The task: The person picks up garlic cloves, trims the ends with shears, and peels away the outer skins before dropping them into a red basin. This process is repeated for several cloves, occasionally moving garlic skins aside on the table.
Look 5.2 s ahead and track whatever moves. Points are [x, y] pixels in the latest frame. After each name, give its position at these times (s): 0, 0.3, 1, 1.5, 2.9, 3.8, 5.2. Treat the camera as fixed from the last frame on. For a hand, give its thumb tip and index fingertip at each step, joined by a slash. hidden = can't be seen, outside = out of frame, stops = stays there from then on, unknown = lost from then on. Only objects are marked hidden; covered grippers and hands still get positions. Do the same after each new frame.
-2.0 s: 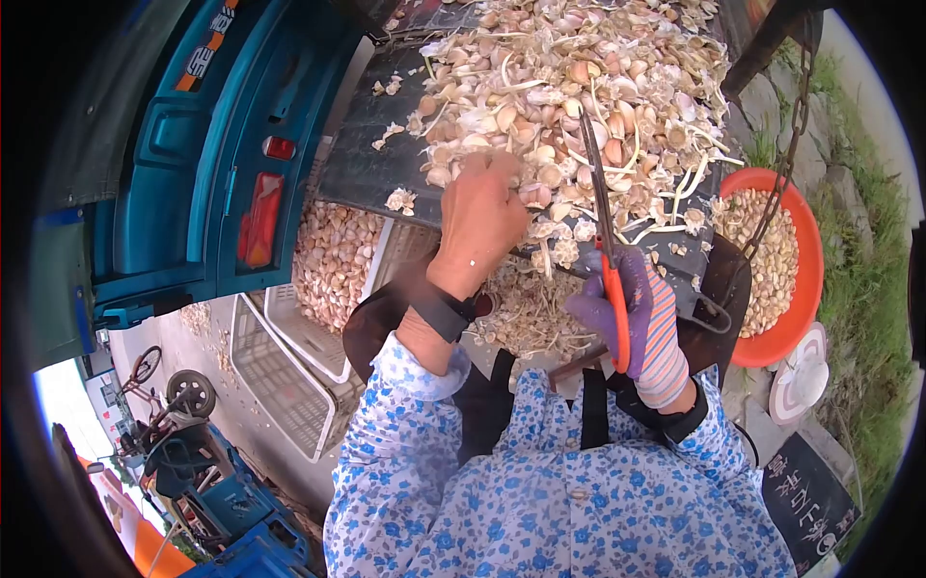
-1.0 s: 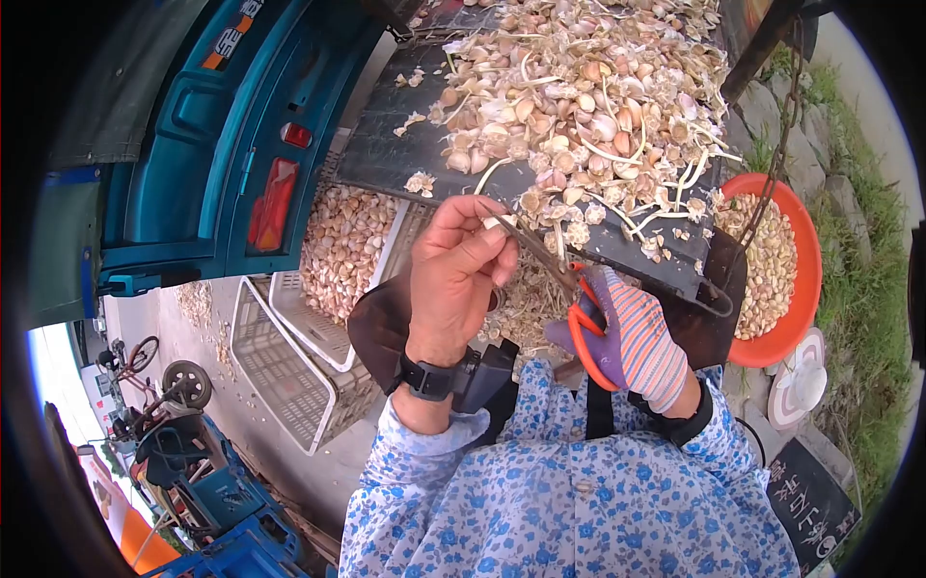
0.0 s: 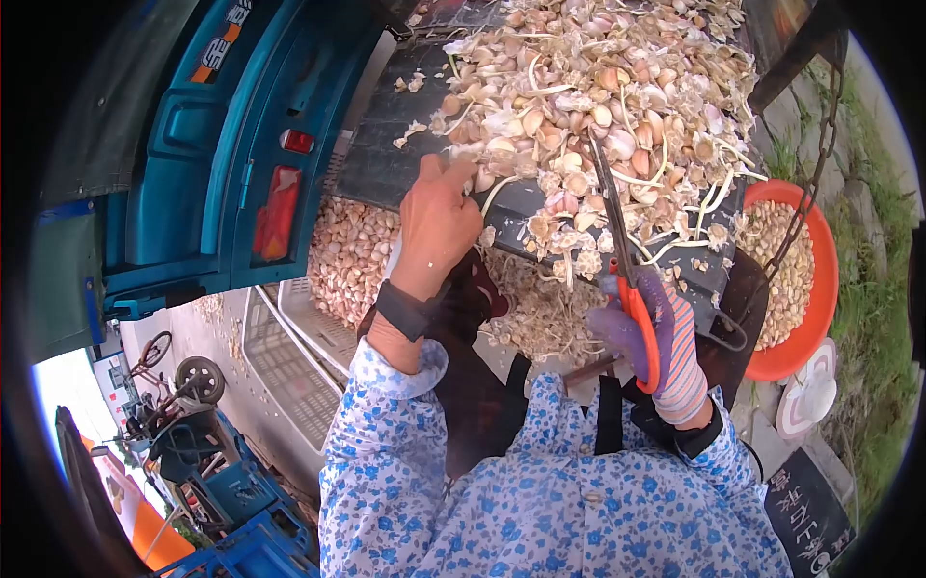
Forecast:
orange-handled shears: [624, 263] [617, 266] [577, 302] [581, 310] [662, 266] [690, 264] [600, 337]
garlic clove: hidden [470, 169] [497, 250] [526, 249] hidden hidden hidden
garlic clove: hidden hidden hidden hidden [559, 191] [621, 280] [521, 301]
left hand: [457, 196]/[475, 172] [461, 180]/[467, 170] [498, 256]/[517, 244] [513, 248]/[532, 247] [561, 189]/[564, 190] [628, 286]/[627, 269] [538, 310]/[531, 289]
right hand: [589, 321]/[612, 292] [581, 325]/[611, 289] [564, 352]/[608, 294] [566, 357]/[601, 317] [626, 311]/[650, 280] [637, 316]/[670, 271] [590, 394]/[627, 324]

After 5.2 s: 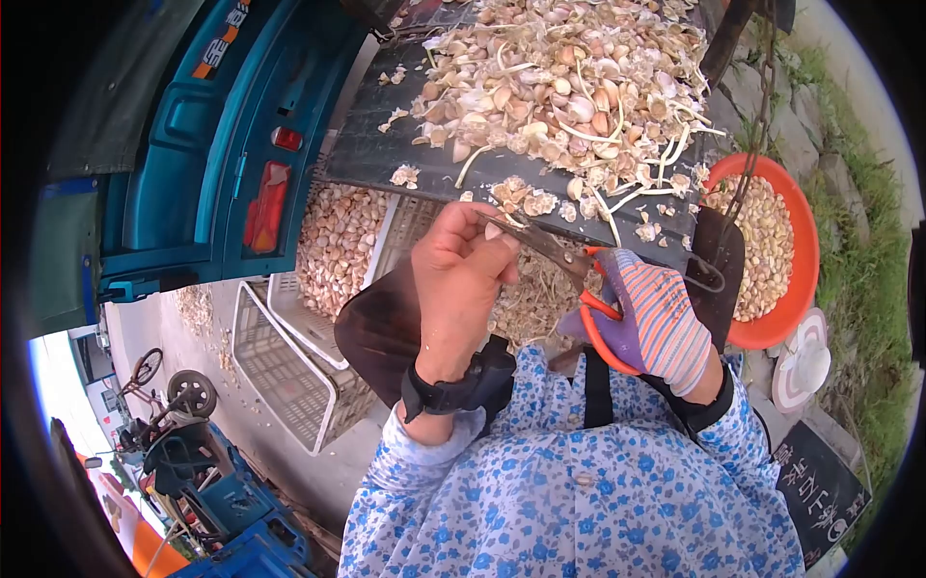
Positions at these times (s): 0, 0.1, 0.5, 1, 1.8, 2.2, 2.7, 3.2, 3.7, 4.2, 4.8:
orange-handled shears: [574, 270] [575, 272] [571, 282] [591, 228] [581, 244] [568, 258] [580, 268] [602, 197] [611, 198] [597, 237] [594, 259]
garlic clove: [495, 230] [497, 229] [496, 227] [551, 240] [518, 225] [505, 216] [526, 206] hidden hidden hidden hidden
garlic clove: [460, 150] [460, 150] [460, 150] [460, 150] [460, 150] [460, 150] [460, 150] [460, 150] [453, 144] [477, 171] [549, 194]
left hand: [511, 237]/[504, 218] [514, 236]/[508, 220] [508, 232]/[502, 217] [542, 239]/[549, 227] [508, 226]/[518, 212] [511, 218]/[512, 200] [517, 207]/[522, 197] [406, 177]/[395, 158] [443, 140]/[447, 136] [458, 163]/[490, 150] [538, 182]/[552, 184]
right hand: [572, 328]/[599, 256] [574, 329]/[600, 269] [572, 332]/[577, 305] [550, 264]/[576, 213] [553, 297]/[586, 231] [564, 308]/[591, 251] [564, 310]/[574, 300] [584, 234]/[581, 231] [589, 241]/[594, 228] [569, 290]/[599, 267] [581, 312]/[617, 252]

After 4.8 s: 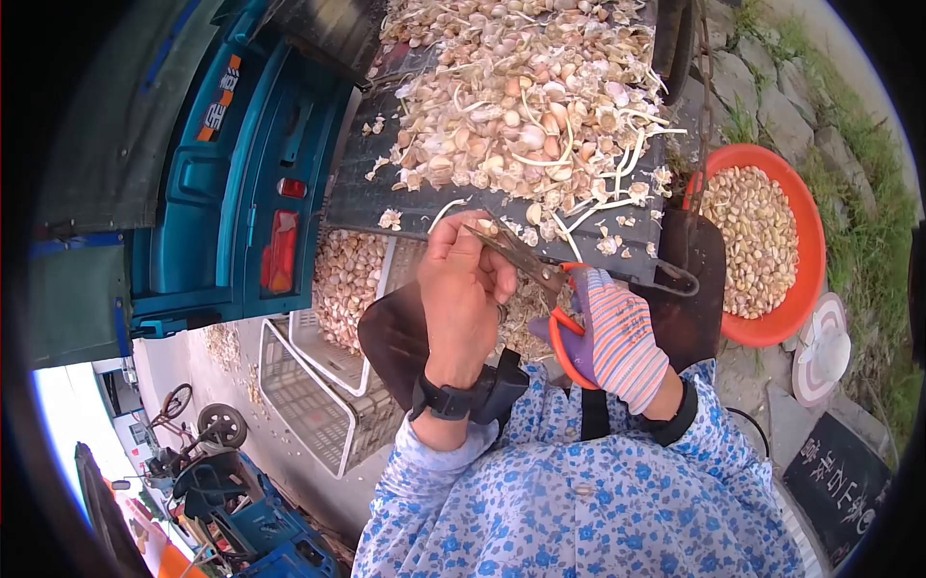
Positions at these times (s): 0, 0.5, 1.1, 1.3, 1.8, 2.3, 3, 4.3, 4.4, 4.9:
orange-handled shears: [548, 279] [552, 289] [553, 291] [564, 260] [610, 248] [594, 241] [610, 248] [582, 203] [572, 211] [578, 227]
large pale garlic clove: hidden hidden hidden hidden hidden hidden hidden [513, 226] [525, 243] [534, 252]
left hand: [469, 220]/[485, 219] [468, 222]/[488, 223] [470, 220]/[490, 219] [464, 218]/[476, 213] [504, 164]/[507, 160] [525, 211]/[524, 203] [537, 152]/[540, 134] [498, 212]/[507, 222] [508, 228]/[522, 242] [526, 255]/[538, 235]
right hand: [541, 329]/[571, 270] [537, 329]/[563, 280] [536, 330]/[556, 302] [582, 272]/[562, 301] [594, 286]/[593, 274] [571, 278]/[586, 279] [589, 285]/[595, 287] [540, 262]/[565, 210] [542, 265]/[563, 218] [546, 275]/[571, 237]

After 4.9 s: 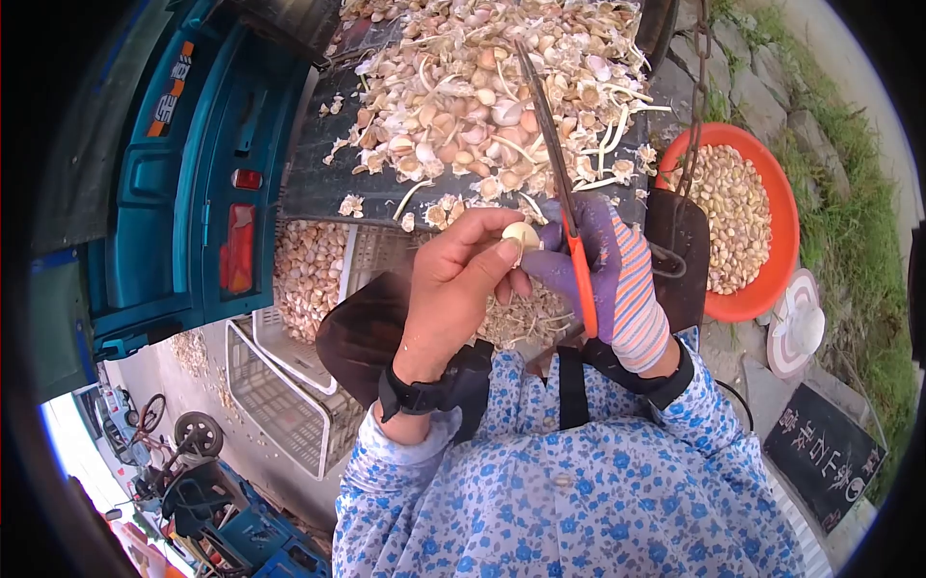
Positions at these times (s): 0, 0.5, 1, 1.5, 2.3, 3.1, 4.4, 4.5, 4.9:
orange-handled shears: [567, 210] [601, 194] [562, 270] [550, 233] [578, 234] [497, 283] [513, 216] [521, 212] [534, 215]
large pale garlic clove: [519, 238] [529, 262] [471, 195] hidden hidden hidden hidden hidden hidden
left hand: [512, 242]/[523, 218] [512, 244]/[536, 239] [457, 190]/[468, 175] [427, 186]/[426, 164] [443, 159]/[449, 148] [259, 382]/[258, 378] [410, 150]/[405, 135] [413, 153]/[408, 135] [412, 152]/[401, 141]
right hand: [533, 263]/[558, 220] [553, 272]/[555, 216] [547, 318]/[563, 287] [546, 278]/[548, 285] [565, 278]/[571, 287] [491, 321]/[500, 325] [503, 269]/[516, 270] [510, 269]/[521, 263] [517, 277]/[533, 263]

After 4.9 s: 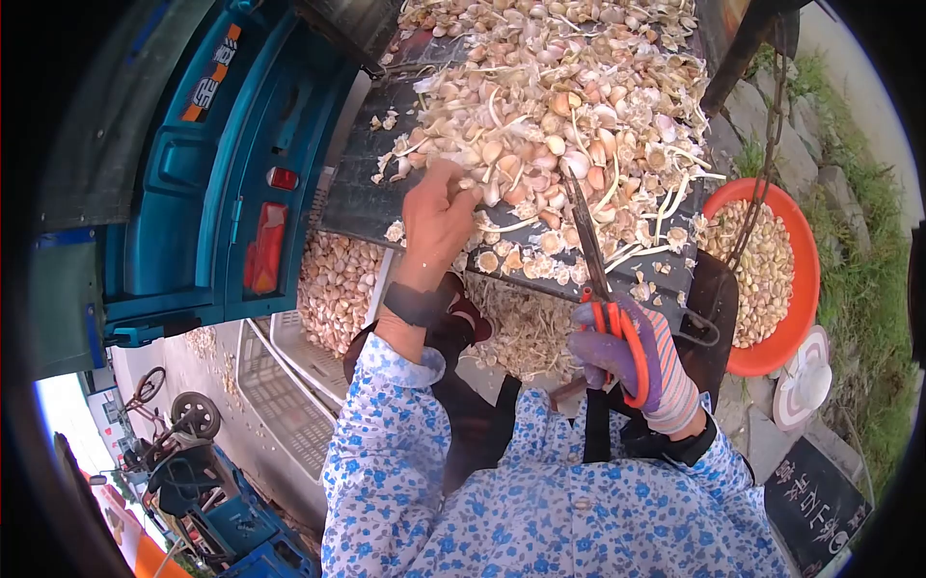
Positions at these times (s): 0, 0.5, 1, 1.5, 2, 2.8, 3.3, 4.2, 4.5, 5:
orange-handled shears: [598, 282] [565, 306] [572, 333] [620, 320] [630, 315] [572, 286] [597, 282] [615, 231] [627, 239] [638, 248]
garlic clove: [469, 184] [484, 272] [492, 304] [499, 275] hidden hidden hidden hidden hidden hidden
white garlic clove: hidden hidden hidden hidden hidden hidden hidden [549, 290] [552, 293] [521, 303]
left hand: [474, 190]/[464, 177] [495, 282]/[497, 252] [513, 319]/[517, 301] [505, 276]/[510, 263] [547, 221]/[545, 201] [433, 191]/[436, 178] [443, 201]/[440, 190] [553, 308]/[555, 271] [556, 312]/[559, 286] [524, 310]/[522, 286]
right hand: [575, 343]/[588, 327] [568, 358]/[591, 298] [574, 385]/[601, 337] [603, 375]/[608, 364] [617, 370]/[618, 365] [564, 342]/[573, 330] [579, 344]/[591, 326] [554, 286]/[581, 238] [565, 297]/[591, 253] [593, 306]/[593, 289]

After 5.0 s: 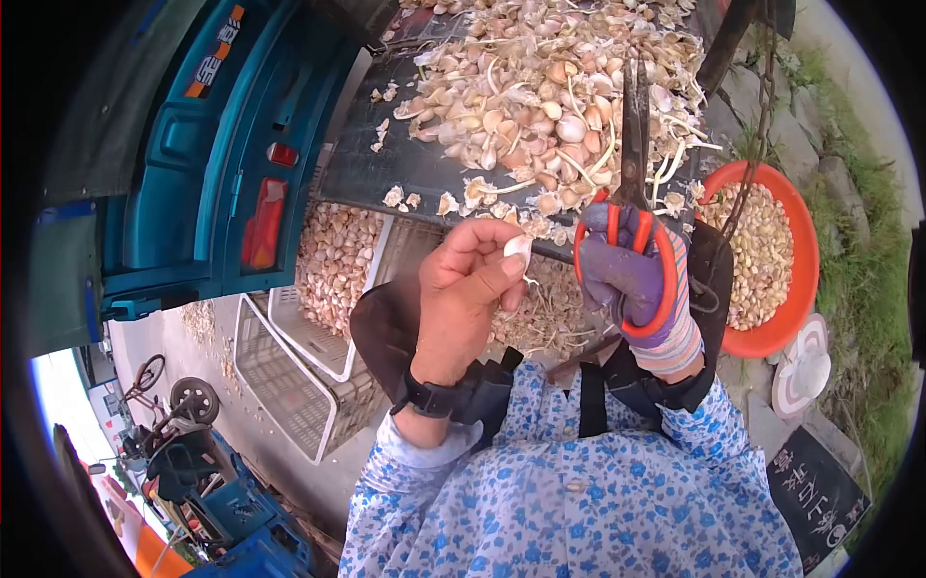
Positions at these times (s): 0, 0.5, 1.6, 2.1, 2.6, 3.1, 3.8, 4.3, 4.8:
orange-handled shears: [632, 195] [584, 255] [622, 254] [588, 273] [583, 287] [603, 256] [636, 238] [642, 252] [667, 247]
slender garlic clove: hidden hidden [501, 157] [525, 212] [523, 216] hidden hidden hidden hidden
left hand: [520, 257]/[518, 234] [421, 195]/[416, 179] [502, 164]/[499, 161] [538, 220]/[532, 206] [533, 223]/[532, 211] [354, 233]/[343, 220] [543, 191]/[548, 184] [564, 187]/[572, 176] [570, 179]/[577, 173]
right hand: [590, 251]/[589, 238] [573, 306]/[579, 284] [598, 305]/[615, 280] [570, 321]/[608, 275] [565, 335]/[589, 311] [619, 288]/[608, 314] [637, 262]/[640, 301] [643, 281]/[642, 314] [665, 276]/[660, 305]

